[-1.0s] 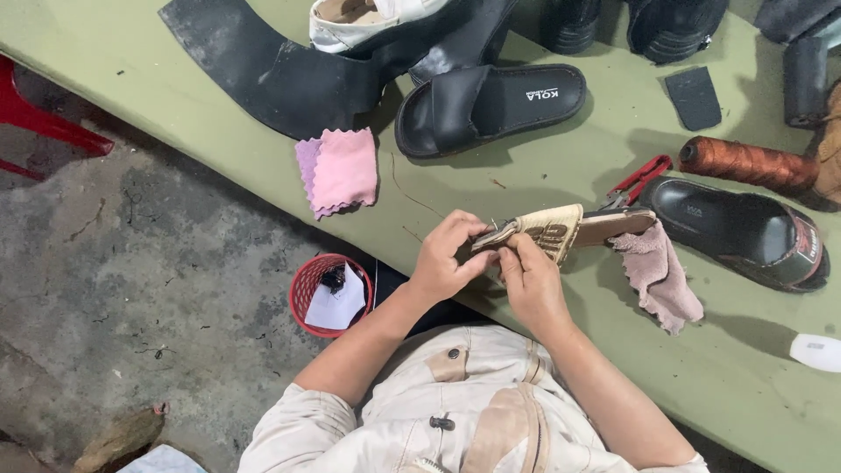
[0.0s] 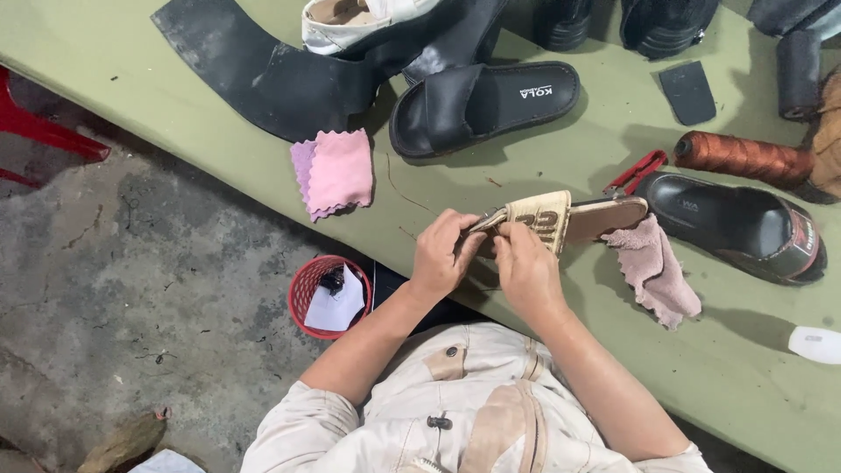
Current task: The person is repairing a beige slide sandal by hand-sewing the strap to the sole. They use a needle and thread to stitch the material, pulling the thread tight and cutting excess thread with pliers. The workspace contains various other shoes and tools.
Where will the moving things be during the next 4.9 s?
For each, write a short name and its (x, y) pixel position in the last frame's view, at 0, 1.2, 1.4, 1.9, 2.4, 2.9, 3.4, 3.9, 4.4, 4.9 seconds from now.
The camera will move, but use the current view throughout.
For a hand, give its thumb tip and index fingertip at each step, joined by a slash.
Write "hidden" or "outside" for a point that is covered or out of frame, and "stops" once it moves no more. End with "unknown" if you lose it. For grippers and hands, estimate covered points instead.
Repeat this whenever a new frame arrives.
wooden-handled stitching awl: hidden hidden hidden hidden hidden hidden hidden (533, 267) (531, 285) (523, 237)
left hand: (485, 232)/(480, 219) (485, 234)/(481, 223) (483, 234)/(478, 221) (480, 230)/(482, 215) (478, 227)/(481, 197) (474, 223)/(470, 191) (476, 202)/(477, 192) (480, 202)/(482, 195) (476, 203)/(481, 189) (473, 206)/(481, 197)
right hand: (497, 239)/(500, 237) (495, 236)/(504, 239) (495, 236)/(504, 243) (489, 231)/(506, 242) (492, 229)/(500, 228) (489, 229)/(502, 229) (490, 215)/(501, 210) (493, 206)/(496, 218) (499, 232)/(497, 234) (513, 238)/(519, 237)

